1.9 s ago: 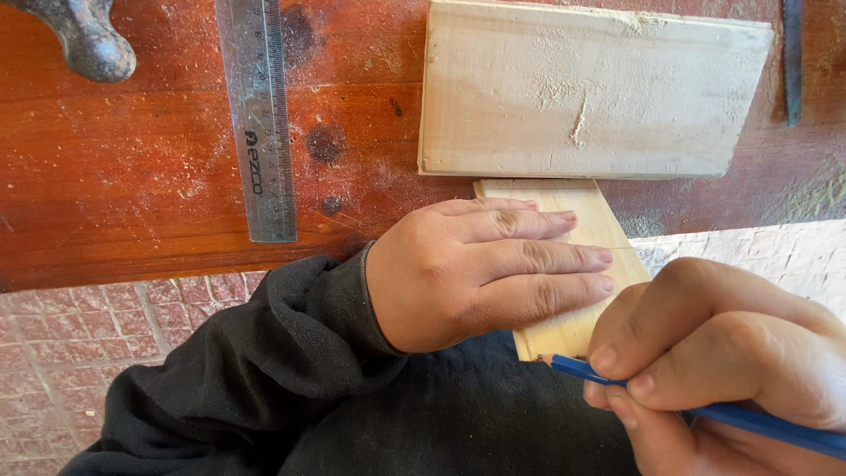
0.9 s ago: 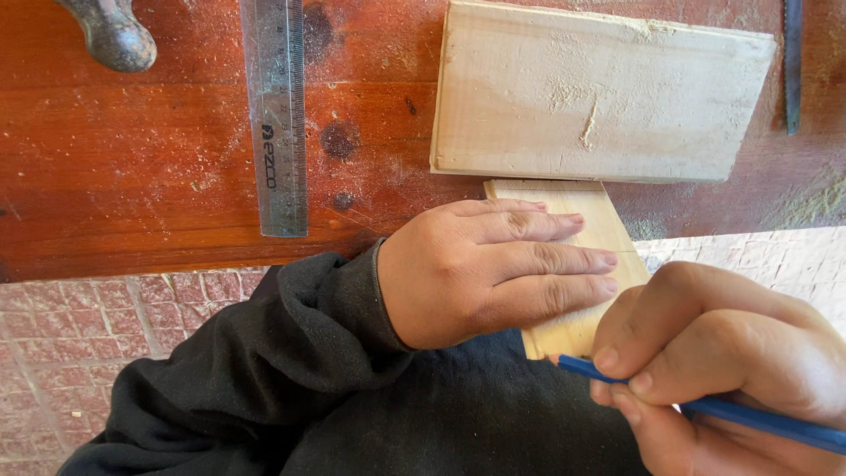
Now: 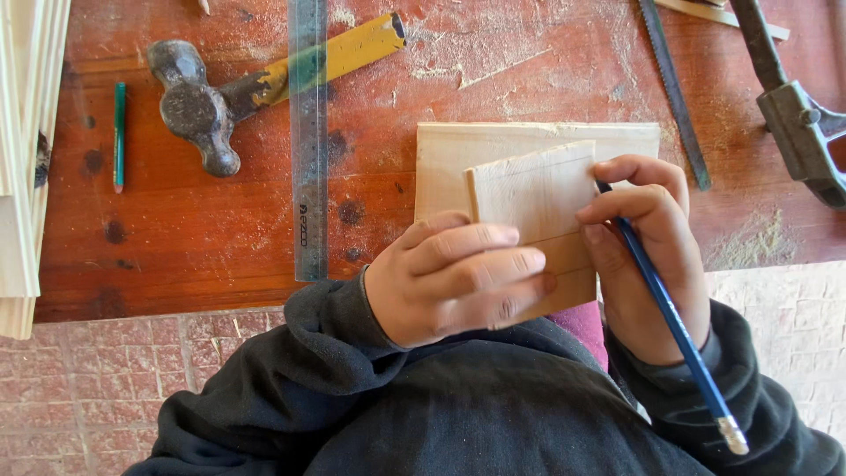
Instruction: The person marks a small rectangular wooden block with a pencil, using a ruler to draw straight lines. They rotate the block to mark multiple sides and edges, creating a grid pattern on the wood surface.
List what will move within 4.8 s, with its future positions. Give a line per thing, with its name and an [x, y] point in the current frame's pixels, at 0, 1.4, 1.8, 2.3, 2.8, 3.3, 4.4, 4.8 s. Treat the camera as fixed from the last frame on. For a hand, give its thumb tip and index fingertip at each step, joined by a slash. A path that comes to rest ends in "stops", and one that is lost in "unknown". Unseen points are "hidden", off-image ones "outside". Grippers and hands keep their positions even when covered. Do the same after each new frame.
small pencil-marked wooden block: [539, 234] [526, 197] [523, 194] [519, 181] stops
blue pencil with eraser: [668, 311] [667, 301] [612, 300] [763, 318] [715, 184] [708, 169] [697, 155] [694, 158]
transparent blue-green ruler: [308, 112] [310, 82] [514, 149] [559, 124] [532, 93] [532, 88] [541, 102] [541, 104]
left hand: [536, 290]/[547, 288] [317, 216]/[311, 176] [516, 242]/[515, 159] [473, 200]/[522, 140] [510, 222]/[522, 128] [531, 230]/[532, 121] [535, 256]/[541, 127] [526, 261]/[541, 129]
right hand: [596, 221]/[587, 214] [634, 219]/[613, 219] [550, 265]/[564, 225] [678, 216]/[635, 216] [622, 125]/[600, 117] [629, 131]/[606, 100] [591, 108]/[578, 114] [593, 109]/[585, 115]

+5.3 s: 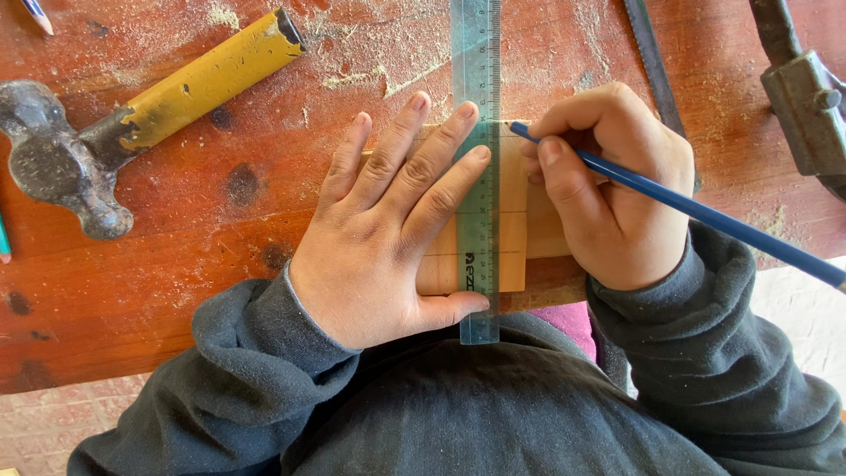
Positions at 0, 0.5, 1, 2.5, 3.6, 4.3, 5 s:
blue pencil with eraser: [679, 201] [672, 210] [665, 224] [684, 270] [686, 191] [669, 218] [677, 413]
left hand: [485, 306]/[485, 155] [487, 320]/[487, 158] [485, 324]/[486, 163] [496, 320]/[485, 166] [487, 325]/[486, 169] [482, 324]/[483, 168] [492, 322]/[478, 164]
right hand: [554, 132]/[545, 137] [540, 136]/[529, 141] [532, 143]/[524, 143] [535, 296]/[518, 293] [536, 183]/[531, 195] [536, 148]/[525, 148] [539, 359]/[524, 349]

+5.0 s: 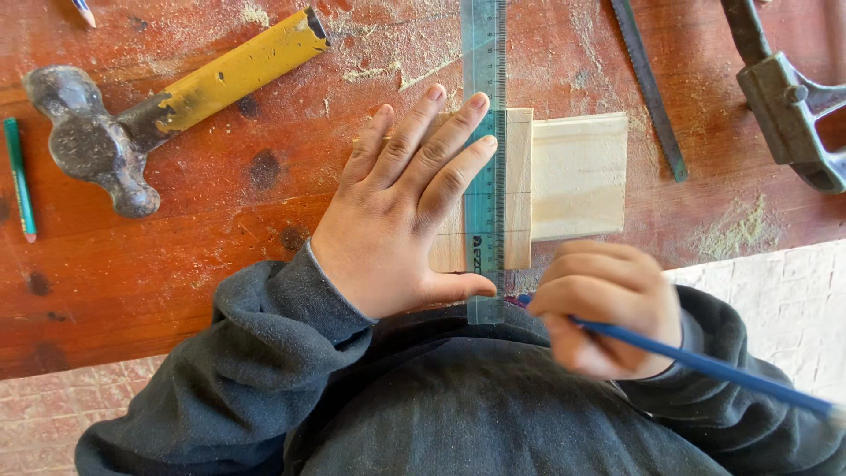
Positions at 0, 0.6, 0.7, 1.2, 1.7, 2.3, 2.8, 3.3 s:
blue pencil with eraser: [677, 354] [633, 278] [580, 257] [674, 225] [663, 164] [631, 164] [611, 202] [652, 273]
transparent blue-green ruler: [484, 128] [449, 128] [449, 127] [448, 130] [453, 129] stops
left hand: [500, 296]/[489, 141] [475, 273]/[460, 143] [472, 276]/[460, 145] [481, 273]/[460, 153] [491, 273]/[464, 149] [492, 275]/[467, 150] [497, 295]/[469, 148] [504, 289]/[469, 150]
right hand: [549, 313]/[533, 310] [547, 226]/[547, 197] [507, 245]/[531, 181] [568, 164]/[571, 117] [535, 116]/[521, 123] [517, 117]/[506, 126] [501, 130]/[499, 138] [533, 265]/[523, 279]

